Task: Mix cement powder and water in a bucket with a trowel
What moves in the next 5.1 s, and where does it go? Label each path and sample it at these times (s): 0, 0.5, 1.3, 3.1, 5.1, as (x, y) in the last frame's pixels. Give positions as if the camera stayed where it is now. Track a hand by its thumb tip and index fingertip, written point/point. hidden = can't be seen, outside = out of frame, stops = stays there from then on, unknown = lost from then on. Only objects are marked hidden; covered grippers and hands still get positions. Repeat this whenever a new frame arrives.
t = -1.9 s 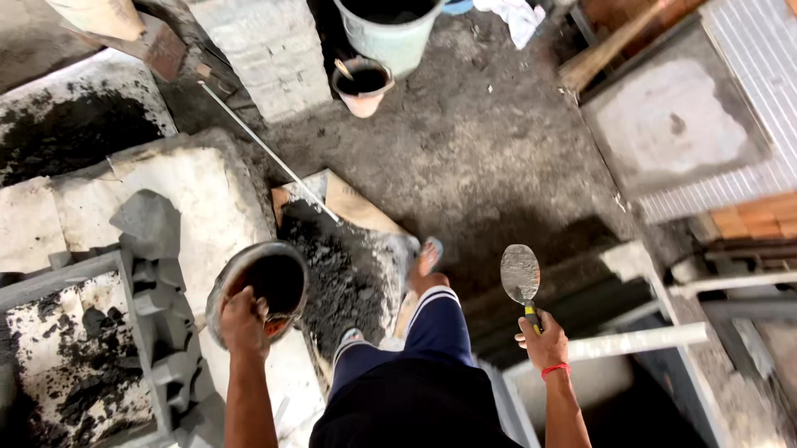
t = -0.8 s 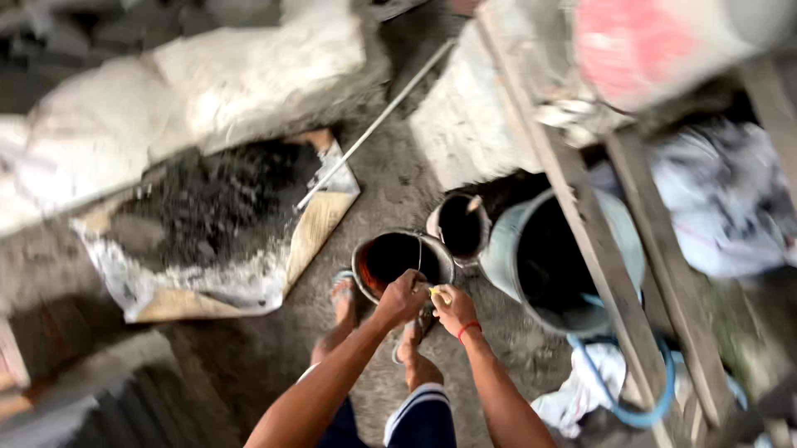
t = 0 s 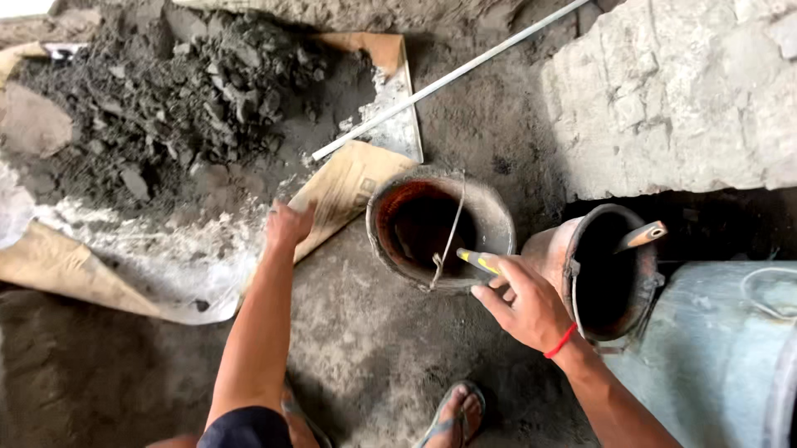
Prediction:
cement-crusted orange mixing bucket: (438, 229) (438, 229) (450, 250) (451, 262) (432, 267)
trowel with yellow and grey handle: (471, 258) (492, 285) stops
translucent plastic water dipper: hidden hidden (710, 411) outside hidden
flattened white and brown cement sack: (199, 162) (232, 167) (212, 171) stops
left hand: (317, 202)/(280, 205) (323, 258)/(348, 252) (437, 247)/(443, 240) (428, 217)/(442, 212) (494, 274)/(504, 285)
right hand: (478, 289)/(484, 263) (632, 342)/(643, 318) (732, 386)/(732, 403) outside unknown

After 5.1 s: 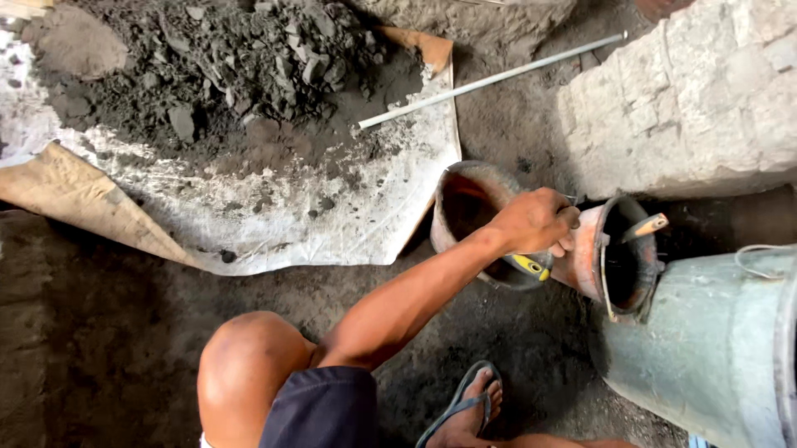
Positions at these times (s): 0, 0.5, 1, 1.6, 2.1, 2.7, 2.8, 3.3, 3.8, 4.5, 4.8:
cement-crusted orange mixing bucket: (491, 224) (442, 213) (201, 145) (26, 103) (163, 136) (172, 210) (176, 210) (175, 211) (186, 205) (190, 142) (184, 133)
trowel with yellow and grey handle: (521, 263) (521, 263) (400, 195) (405, 70) (380, 152) (445, 101) (430, 87) (374, 105) (341, 126) (311, 109) (272, 147)
thin white pipe: (492, 81) (492, 81) (492, 81) (492, 81) (506, 69) (529, 82) stops
left hand: (573, 212)/(573, 229) (581, 152)/(557, 193) (293, 60)/(319, 89) (101, 51)/(100, 83) (74, 124)/(106, 136) (52, 208)/(54, 201) (55, 209)/(52, 200) (53, 207)/(62, 199) (69, 216)/(68, 207) (65, 154)/(70, 142) (64, 153)/(67, 137)

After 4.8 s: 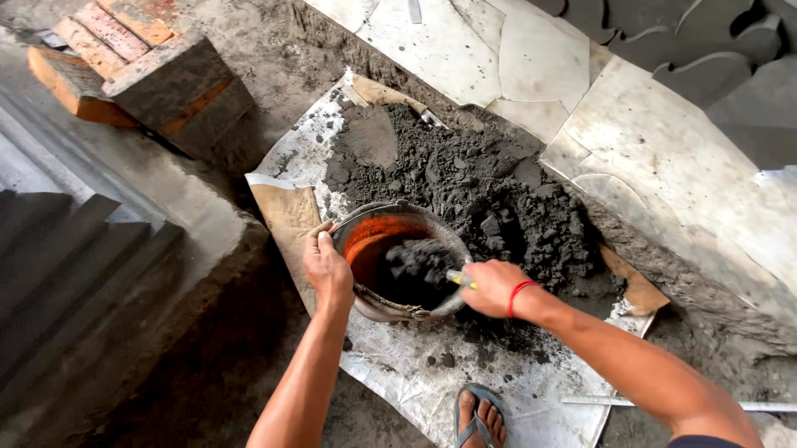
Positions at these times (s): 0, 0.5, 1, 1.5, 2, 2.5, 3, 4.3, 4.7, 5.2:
cement-crusted orange mixing bucket: (398, 261) (380, 267) (367, 280) (363, 277) (359, 285) (354, 287) (366, 280) (361, 292) (360, 283) (359, 290)
trowel with yellow and grey handle: (438, 269) (516, 225) (613, 244) (588, 233) (568, 208) (581, 207) (549, 211) (522, 164) (504, 182) (489, 150)
left hand: (323, 233)/(331, 223) (302, 244)/(307, 238) (298, 252)/(302, 242) (296, 244)/(299, 235) (294, 250)/(297, 242) (289, 251)/(293, 242) (296, 245)/(301, 237) (291, 252)/(296, 245) (291, 245)/(295, 238) (290, 251)/(296, 244)
right hand: (464, 299)/(472, 294) (545, 287)/(554, 276) (619, 270)/(622, 260) (607, 280)/(611, 277) (584, 253)/(580, 249) (594, 252)/(597, 251) (574, 257)/(570, 253) (536, 209)/(535, 210) (530, 225)/(531, 223) (518, 192)/(505, 168)

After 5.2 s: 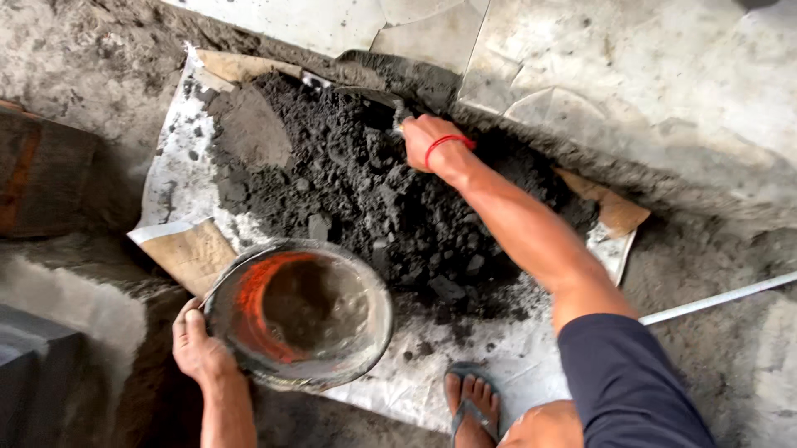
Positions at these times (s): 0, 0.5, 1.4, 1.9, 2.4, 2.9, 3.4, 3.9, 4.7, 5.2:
trowel with yellow and grey handle: (380, 103) (422, 117) (455, 122) (468, 128) (506, 140) (539, 175) (567, 164) (485, 134) (374, 96) (436, 165)
left hand: (196, 313)/(201, 301) (195, 309)/(199, 296) (196, 305)/(199, 294) (192, 311)/(195, 298) (193, 306)/(198, 293) (201, 301)/(209, 286) (199, 304)/(206, 291) (198, 310)/(200, 298) (203, 314)/(210, 305) (199, 311)/(204, 301)
right hand: (432, 147)/(410, 117) (465, 151)/(462, 150) (496, 165)/(490, 162) (514, 168)/(509, 160) (543, 190)/(534, 182) (589, 219)/(572, 215) (596, 219)/(585, 197) (526, 186)/(527, 174) (420, 141)/(413, 129) (480, 213)/(466, 187)

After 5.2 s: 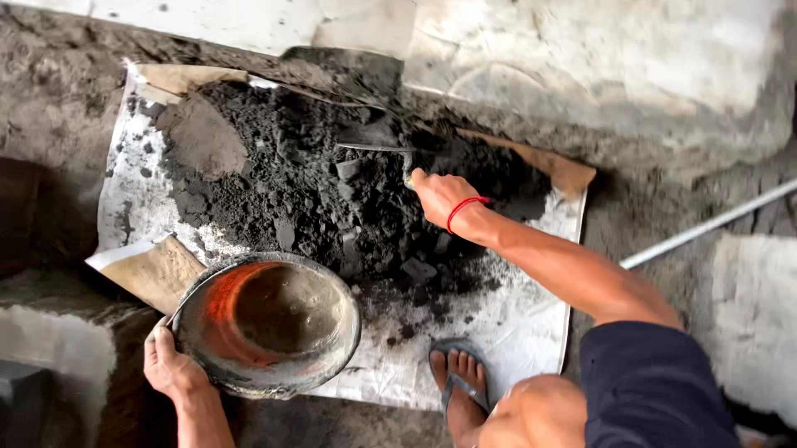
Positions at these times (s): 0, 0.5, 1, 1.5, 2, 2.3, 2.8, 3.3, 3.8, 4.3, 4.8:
cement-crusted orange mixing bucket: (265, 325) (260, 320) (272, 322) (285, 313) (280, 300) (277, 303) (270, 304) (280, 304) (283, 313) (271, 307) (258, 320)
trowel with yellow and grey handle: (386, 153) (547, 163) (432, 224) (429, 228) (411, 217) (354, 255) (334, 241) (520, 171) (435, 223) (415, 212) (306, 268)
left hand: (165, 330)/(169, 319) (156, 331)/(162, 310) (169, 331)/(169, 310) (174, 342)/(170, 319) (172, 321)/(169, 303) (170, 318)/(172, 298) (167, 324)/(168, 303) (173, 331)/(173, 311) (171, 334)/(175, 316) (167, 322)/(169, 306) (161, 335)/(164, 316)
right hand: (434, 193)/(418, 171) (540, 218)/(549, 208) (455, 248)/(460, 247) (451, 252)/(460, 252) (451, 256)/(459, 255) (403, 277)/(413, 268) (407, 286)/(398, 264) (523, 224)/(529, 220) (452, 244)/(463, 241) (452, 249)/(459, 247) (371, 305)/(365, 281)

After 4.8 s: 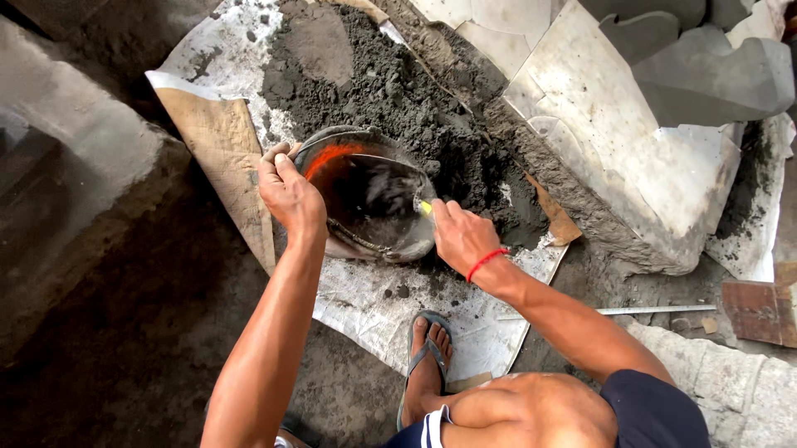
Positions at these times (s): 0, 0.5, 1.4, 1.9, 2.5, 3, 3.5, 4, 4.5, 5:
cement-crusted orange mixing bucket: (364, 194) (355, 202) (347, 215) (352, 206) (366, 201) (347, 218) (344, 225) (342, 214) (354, 204) (356, 203)
trowel with yellow and grey handle: (398, 182) (508, 250) (440, 209) (467, 182) (394, 211) (479, 103) (475, 175) (469, 198) (459, 175) (380, 185)
left hand: (279, 161)/(288, 147) (266, 165)/(274, 155) (259, 182)/(266, 171) (261, 172)/(268, 162) (279, 168)/(289, 157) (252, 185)/(259, 176) (252, 188)/(258, 180) (249, 187)/(256, 177) (257, 170)/(265, 160) (260, 171)/(266, 160)
right hand: (440, 234)/(441, 214) (491, 282)/(500, 283) (442, 228)/(444, 235) (476, 226)/(478, 230) (435, 243)/(431, 223) (505, 147)/(509, 137) (491, 198)/(490, 192) (492, 224)/(493, 222) (502, 206)/(503, 202) (437, 227)/(434, 214)

